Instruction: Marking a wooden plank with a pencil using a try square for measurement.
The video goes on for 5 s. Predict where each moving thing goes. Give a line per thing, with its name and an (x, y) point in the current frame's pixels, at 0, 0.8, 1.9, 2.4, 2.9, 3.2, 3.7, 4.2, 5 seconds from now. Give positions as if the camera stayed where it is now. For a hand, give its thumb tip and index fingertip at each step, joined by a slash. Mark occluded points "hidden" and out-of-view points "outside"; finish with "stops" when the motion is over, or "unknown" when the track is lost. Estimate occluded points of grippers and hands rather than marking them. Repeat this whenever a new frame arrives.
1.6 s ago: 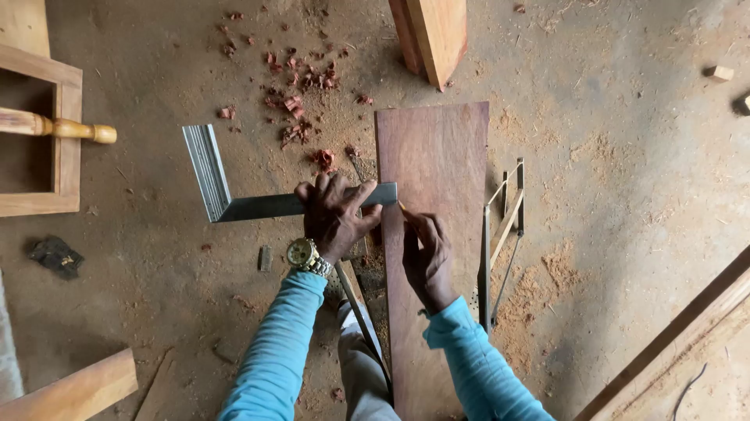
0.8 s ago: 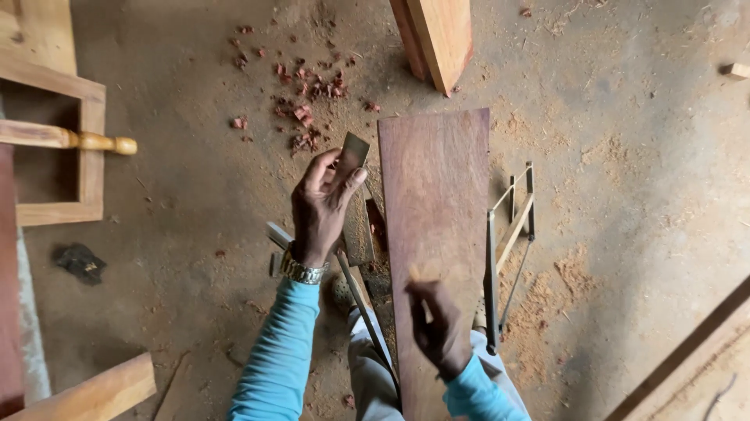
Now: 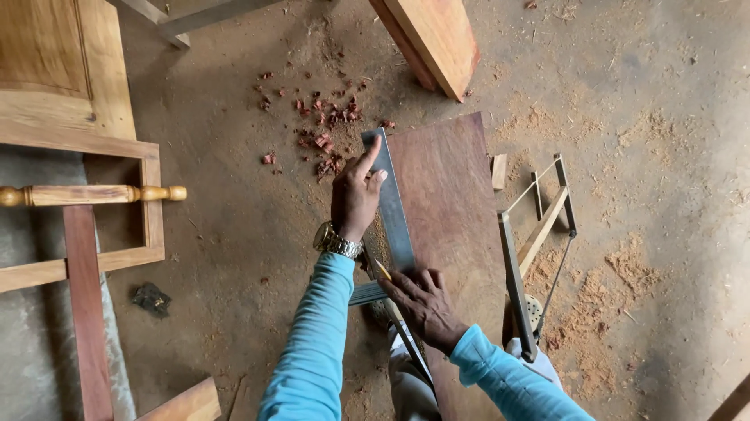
yellow pencil: (384, 271) (383, 271) (385, 265) (385, 265) (413, 223) (412, 222) (406, 209) (394, 156) (391, 139)
left hand: (383, 171)/(377, 133) (383, 173)/(379, 132) (395, 199)/(379, 127) (395, 197)/(378, 127) (393, 193)/(377, 125) (392, 194)/(377, 124) (392, 194)/(376, 125) (387, 192)/(377, 128) (387, 190)/(376, 133)
right hand: (405, 305)/(382, 279) (400, 307)/(383, 278) (395, 306)/(382, 273) (400, 297)/(382, 273) (417, 245)/(417, 228) (415, 244)/(413, 224) (412, 228)/(409, 211) (400, 174)/(397, 157) (392, 152)/(389, 139)

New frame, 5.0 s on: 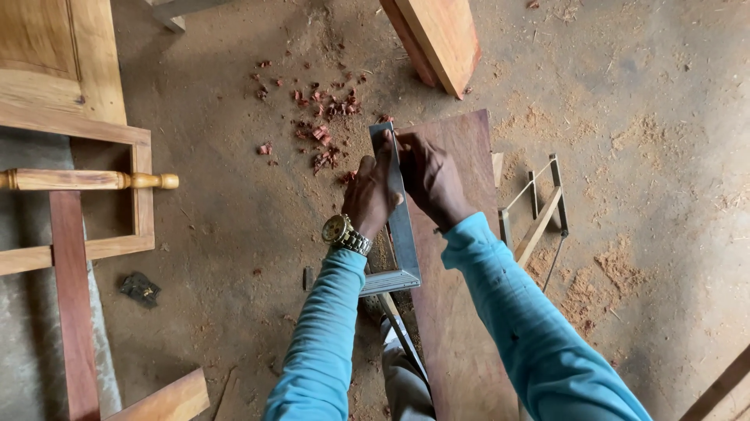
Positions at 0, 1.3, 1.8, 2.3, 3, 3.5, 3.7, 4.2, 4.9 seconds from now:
metal try square: (400, 222) (399, 225) (395, 230) (353, 241) (340, 160) (356, 150) (366, 151) (365, 148) (363, 145)
yellow pencil: (401, 140) (407, 190) (448, 237) (485, 297) (485, 302) stops
left hand: (393, 191)/(385, 134) (395, 197)/(384, 132) (398, 195)/(348, 153) (343, 214)/(349, 213) (365, 161)/(365, 144) (376, 157)/(391, 128) (378, 158)/(402, 129) stops
right hand: (402, 153)/(399, 140) (410, 205)/(408, 191) (452, 261)/(449, 246) (474, 295)/(476, 279) (477, 298)/(474, 297) (477, 300)/(474, 299) (475, 302)/(472, 301) stops

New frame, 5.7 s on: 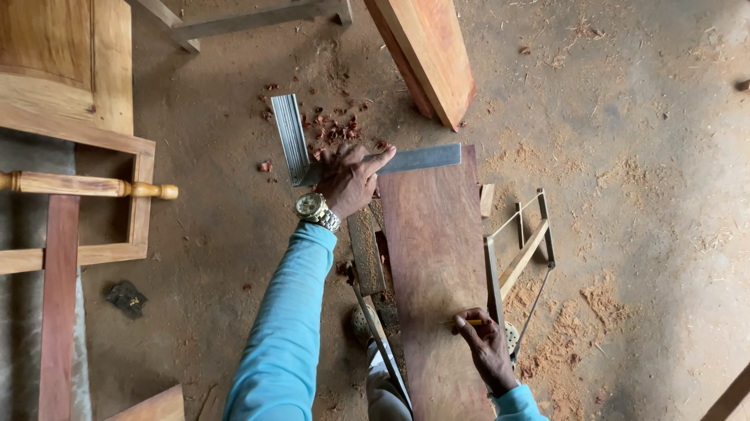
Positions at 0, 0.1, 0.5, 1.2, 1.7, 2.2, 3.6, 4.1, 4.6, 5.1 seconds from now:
metal try square: (360, 166) (360, 166) (354, 167) (351, 163) (350, 162) (350, 160) (347, 169) (347, 161) stops
yellow pencil: (472, 322) (472, 321) (470, 314) (456, 176) (449, 170) (448, 166) (445, 177) (445, 184) stops
left hand: (372, 175)/(392, 148) (372, 174)/(393, 148) (366, 176)/(387, 149) (360, 172)/(383, 148) (360, 171)/(382, 146) (359, 168)/(381, 144) (356, 178)/(378, 150) (359, 170)/(376, 141) stops
right hand: (458, 319)/(456, 322) (457, 319)/(455, 321) (457, 312)/(451, 309) (459, 193)/(459, 181) (453, 187)/(454, 173) (448, 185)/(453, 169) (448, 198)/(449, 180) (447, 200)/(449, 187) stops

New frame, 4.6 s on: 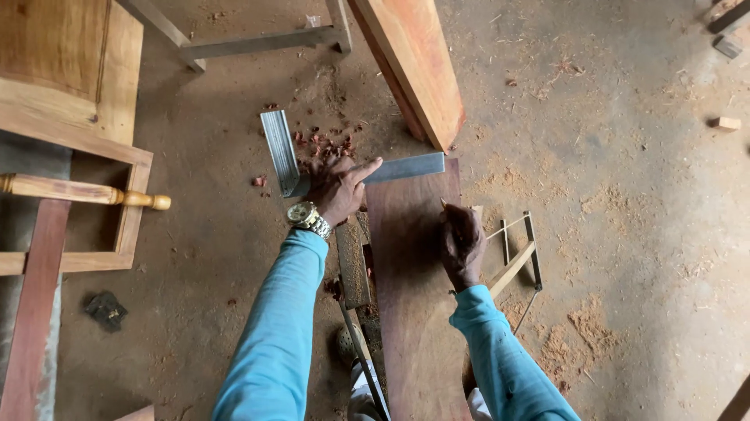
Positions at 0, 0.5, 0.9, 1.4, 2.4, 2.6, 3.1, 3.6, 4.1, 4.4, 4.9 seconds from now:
yellow pencil: (445, 207) (443, 208) (441, 207) (443, 207) (442, 203) (442, 193) stops
right hand: (447, 222)/(447, 210) (446, 221)/(445, 209) (445, 223)/(445, 208) (448, 225)/(447, 210) (441, 222)/(446, 206) (439, 214)/(443, 198) stops

